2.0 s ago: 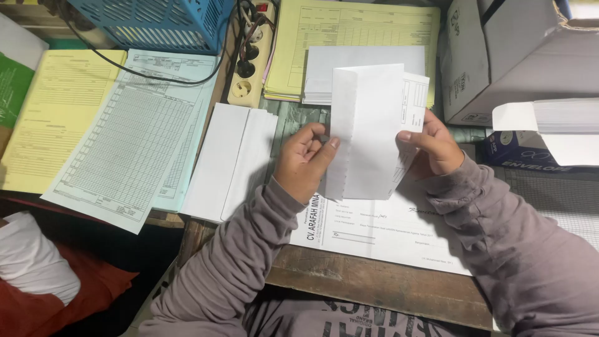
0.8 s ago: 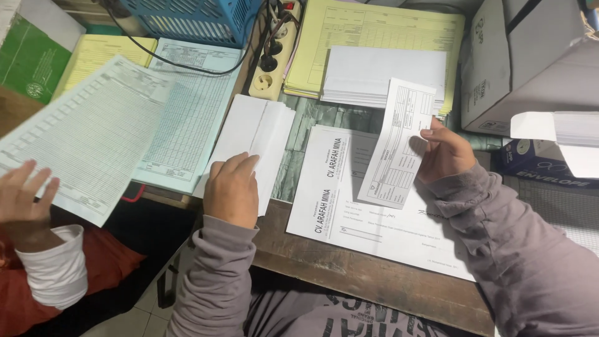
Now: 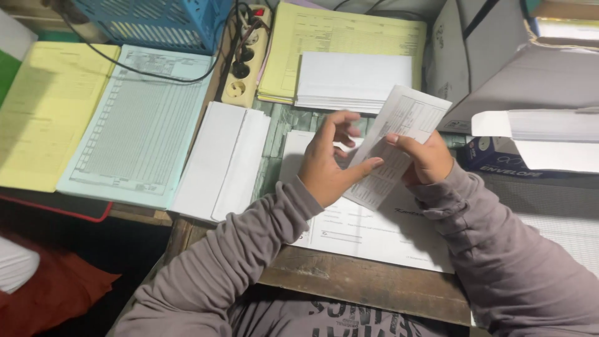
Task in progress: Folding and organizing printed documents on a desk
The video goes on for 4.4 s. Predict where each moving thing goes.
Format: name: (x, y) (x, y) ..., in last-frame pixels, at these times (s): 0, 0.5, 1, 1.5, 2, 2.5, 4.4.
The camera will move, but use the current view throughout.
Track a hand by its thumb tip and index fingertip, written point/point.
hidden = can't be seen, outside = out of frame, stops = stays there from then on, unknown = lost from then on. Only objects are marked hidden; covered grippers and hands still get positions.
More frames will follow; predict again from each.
white printed form with tables: (396, 148) (391, 149) (379, 134) (372, 117) (371, 118) (372, 128) (395, 147)
left hand: (379, 163)/(355, 116) (368, 158)/(355, 147) (339, 137)/(340, 143) (308, 119)/(309, 128) (306, 114)/(304, 124) (302, 112)/(304, 125) (277, 155)/(277, 136)
right hand: (379, 132)/(388, 115) (403, 124)/(383, 118) (397, 125)/(390, 107) (436, 117)/(426, 116) (437, 119)/(427, 117) (431, 116)/(403, 106) (553, 152)/(566, 133)

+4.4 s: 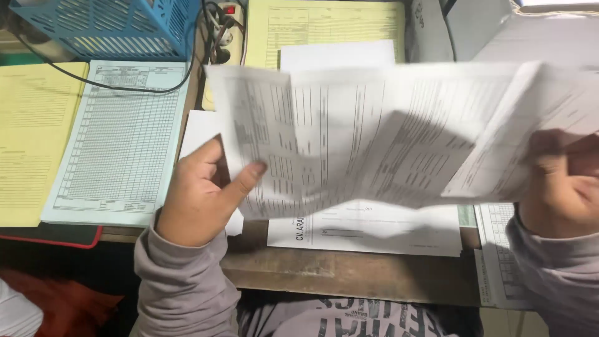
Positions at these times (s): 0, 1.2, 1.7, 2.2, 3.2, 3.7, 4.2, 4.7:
white envelope: (204, 136) (232, 174) (228, 172) (212, 170) (219, 176) (220, 176) (207, 170) (207, 170)
white printed form with tables: (384, 139) (362, 192) (362, 194) (362, 194) (362, 194) (362, 194) (362, 194) (367, 190)
left hand: (261, 163)/(259, 141) (249, 207)/(230, 166) (252, 199)/(235, 172) (249, 185)/(205, 144) (258, 135)/(199, 103) (254, 136)/(199, 84) (302, 177)/(264, 122) (376, 237)/(383, 181)
right hand: (545, 125)/(557, 103) (441, 175)/(422, 150) (438, 176)/(421, 149) (440, 179)/(422, 152) (441, 177)/(421, 157) (441, 178)/(421, 158) (441, 178)/(425, 156) (442, 172)/(426, 151)

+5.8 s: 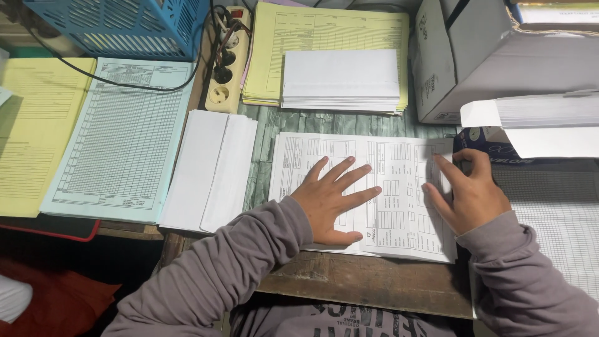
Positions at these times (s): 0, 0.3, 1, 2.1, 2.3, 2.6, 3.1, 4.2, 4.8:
white envelope: (342, 74) (342, 74) (342, 74) (342, 74) (342, 74) (342, 74) (342, 74) (338, 74) (333, 96)
left hand: (361, 240)/(379, 189) (361, 239)/(383, 192) (353, 246)/(329, 164) (380, 232)/(376, 166) (378, 236)/(372, 175) (375, 232)/(356, 162) (374, 230)/(355, 157) (365, 235)/(359, 167) (328, 142)/(313, 122)
right hand: (428, 189)/(438, 160) (413, 211)/(396, 168) (391, 212)/(398, 170) (381, 195)/(404, 150) (376, 189)/(389, 144) (361, 205)/(377, 151) (364, 207)/(374, 157) (378, 116)/(369, 81) (358, 144)/(354, 138)

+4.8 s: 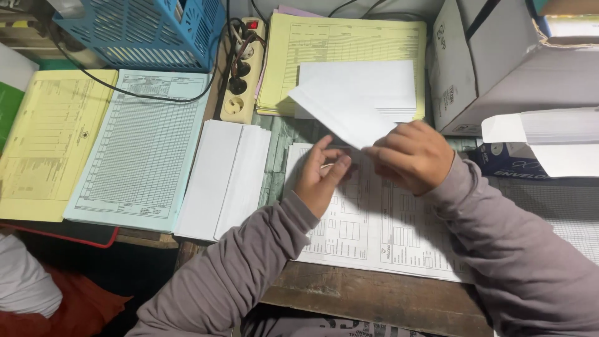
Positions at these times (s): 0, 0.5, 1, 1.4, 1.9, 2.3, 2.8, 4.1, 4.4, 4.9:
white envelope: (348, 110) (345, 145) (361, 129) (352, 134) (354, 128) (400, 100) (346, 140) (148, 120) (220, 177) (220, 177)
white faintly printed form: hidden hidden hidden hidden (308, 132) (292, 116) hidden (346, 142) stops
left hand: (343, 159)/(328, 136) (327, 162)/(320, 143) (325, 155)/(302, 130) (337, 159)/(322, 134) (345, 158)/(322, 148) (286, 141)/(253, 123) (335, 151)/(332, 163) (187, 188)/(177, 178) (226, 199)/(230, 187) (241, 201)/(231, 187)
right hand: (374, 159)/(369, 154) (368, 153)/(367, 127) (397, 143)/(384, 127) (376, 152)/(367, 137) (385, 136)/(383, 132) (423, 106)/(414, 92) (372, 147)/(377, 148) (384, 138)/(367, 128) stops

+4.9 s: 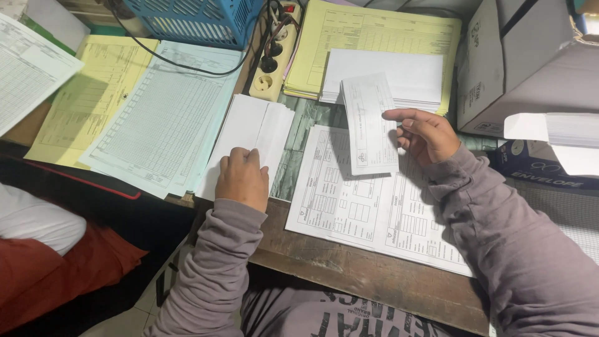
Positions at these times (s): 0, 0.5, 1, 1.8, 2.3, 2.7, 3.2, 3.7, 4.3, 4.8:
white faintly printed form: (371, 124) (380, 120) (391, 123) (388, 126) (389, 110) (417, 91) (408, 173) (390, 191) (393, 191) (389, 194)
left hand: (263, 170)/(254, 156) (372, 155)/(353, 118) (369, 137)/(357, 124) (361, 132)/(357, 131) (323, 113)/(325, 116) (310, 113)/(314, 104) (308, 132)/(312, 98) (338, 186)/(319, 173) (381, 227)/(397, 175) (380, 229)/(395, 181)
right hand: (407, 126)/(391, 116) (404, 123)/(417, 110) (421, 129)/(410, 136) (401, 122)/(401, 121) (449, 123)/(444, 114) (554, 95)/(569, 17) (489, 179)/(525, 144) (463, 195)/(445, 166) (456, 198)/(453, 182) (399, 196)/(400, 155)

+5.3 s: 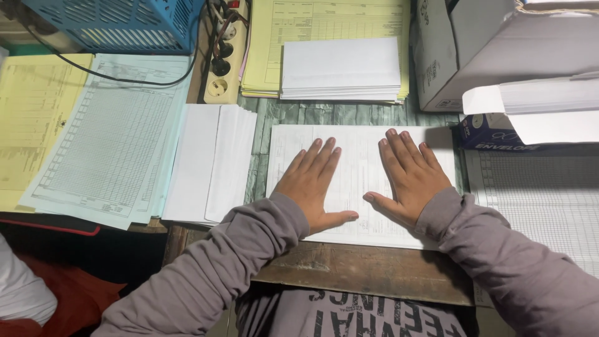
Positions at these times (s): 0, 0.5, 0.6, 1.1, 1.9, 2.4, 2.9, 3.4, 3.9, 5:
white envelope: (341, 63) (341, 63) (341, 63) (341, 63) (341, 63) (335, 64) (337, 66) (328, 116) (337, 113) (327, 105)
left hand: (357, 216)/(340, 153) (369, 214)/(324, 143) (372, 226)/(362, 155) (350, 222)/(325, 156) (375, 230)/(371, 179) (361, 171)/(356, 156) (345, 146)/(336, 125) (309, 132)/(309, 128) (324, 141)/(308, 113) (324, 128)/(309, 120)
right hand: (365, 196)/(380, 144) (373, 192)/(390, 139) (361, 192)/(362, 140) (370, 209)/(390, 153) (393, 151)/(393, 127) (383, 109)/(374, 90) (379, 105)/(373, 105) (351, 120)/(367, 87) (361, 125)/(352, 105) (354, 116)/(354, 102)

